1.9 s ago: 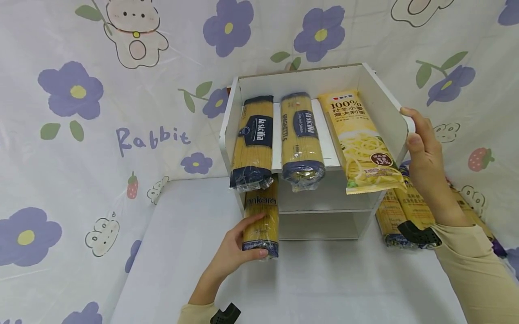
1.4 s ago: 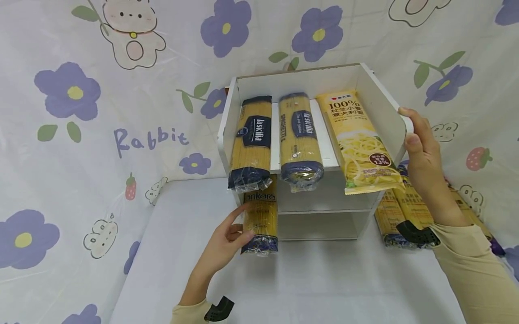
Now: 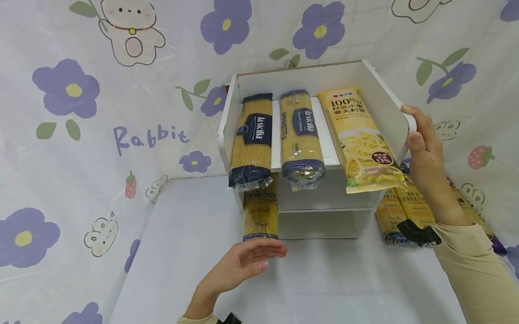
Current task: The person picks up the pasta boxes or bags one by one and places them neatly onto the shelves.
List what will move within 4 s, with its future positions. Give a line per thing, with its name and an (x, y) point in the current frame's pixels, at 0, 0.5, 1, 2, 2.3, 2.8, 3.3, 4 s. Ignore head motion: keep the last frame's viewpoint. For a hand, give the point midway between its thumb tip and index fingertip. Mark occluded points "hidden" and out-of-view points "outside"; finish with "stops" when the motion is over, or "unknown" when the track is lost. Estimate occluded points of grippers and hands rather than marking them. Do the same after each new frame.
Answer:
left hand: (277, 244) (280, 239) (280, 232) (277, 234) (259, 232) (219, 146) (232, 136) (233, 137)
right hand: (396, 123) (396, 123) (396, 122) (396, 122) (396, 123) (396, 123) (397, 123) (396, 168)

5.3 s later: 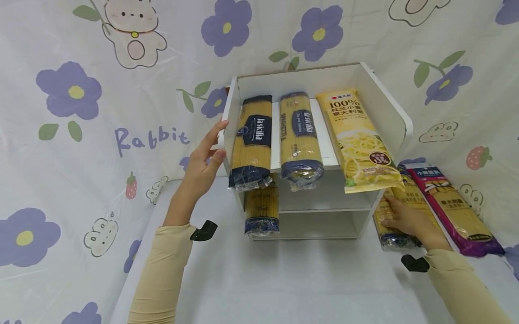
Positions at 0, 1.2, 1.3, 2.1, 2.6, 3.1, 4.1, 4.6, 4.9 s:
Moli Pasta spaghetti bag with olive pattern: (388, 209) (390, 209) (390, 208) (406, 187) (421, 152) (432, 132) (405, 142) (360, 180) (336, 195)
right hand: (376, 205) (378, 204) (379, 204) (398, 190) (413, 171) (422, 166) (412, 189) (382, 214) (364, 221)

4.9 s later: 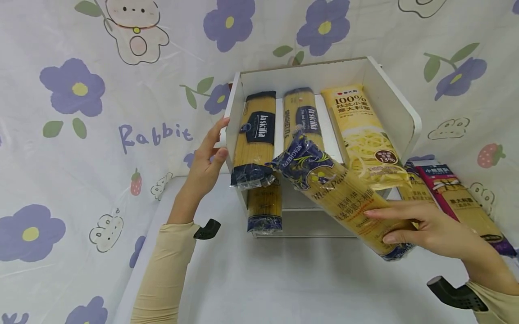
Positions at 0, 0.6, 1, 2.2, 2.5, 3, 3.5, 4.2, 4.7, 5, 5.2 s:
Moli Pasta spaghetti bag with olive pattern: (341, 195) (318, 219) (317, 228) (312, 214) (310, 211) (310, 211) (308, 208) stops
right hand: (370, 221) (347, 230) (345, 235) (330, 225) (322, 225) (315, 224) (309, 222) (308, 220) (309, 218) (308, 214) (307, 214)

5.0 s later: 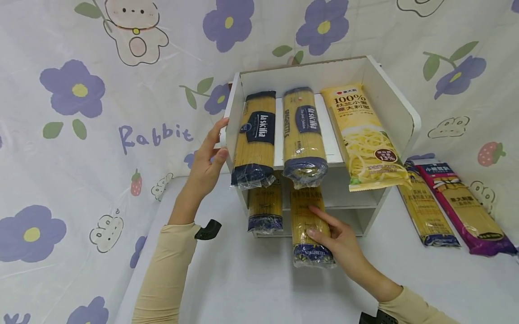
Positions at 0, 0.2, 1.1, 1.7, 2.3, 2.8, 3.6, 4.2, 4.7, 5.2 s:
right hand: (308, 214) (308, 214) (310, 228) (310, 222) (309, 219) (315, 220) (311, 242) (308, 240) (308, 233) (308, 233)

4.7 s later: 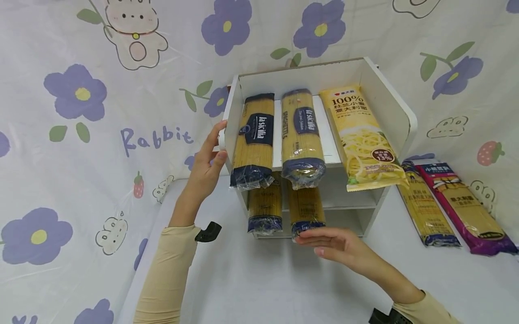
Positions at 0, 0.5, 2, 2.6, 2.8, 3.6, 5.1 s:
Moli Pasta spaghetti bag with yellow swirls: (424, 203) (424, 203) (424, 203) (424, 203) (418, 200) (421, 199) (416, 197)
right hand: (307, 234) (307, 233) (384, 196) (425, 198) (420, 204) (413, 203) (403, 205)

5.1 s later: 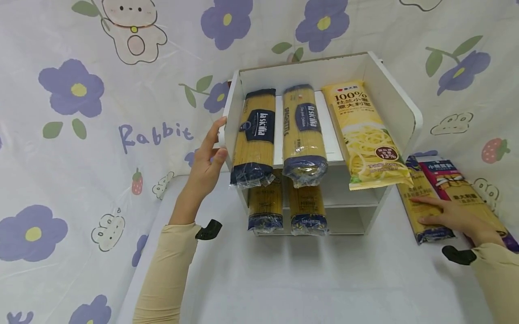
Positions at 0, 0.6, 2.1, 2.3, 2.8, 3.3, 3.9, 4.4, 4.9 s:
Moli Pasta spaghetti bag with yellow swirls: (423, 199) (424, 197) (466, 122) (465, 118) (444, 130) (386, 174) (339, 217) (326, 228) (329, 220)
right hand: (405, 203) (405, 201) (439, 164) (439, 167) (423, 190) (408, 216) (376, 233) (359, 237) (355, 237)

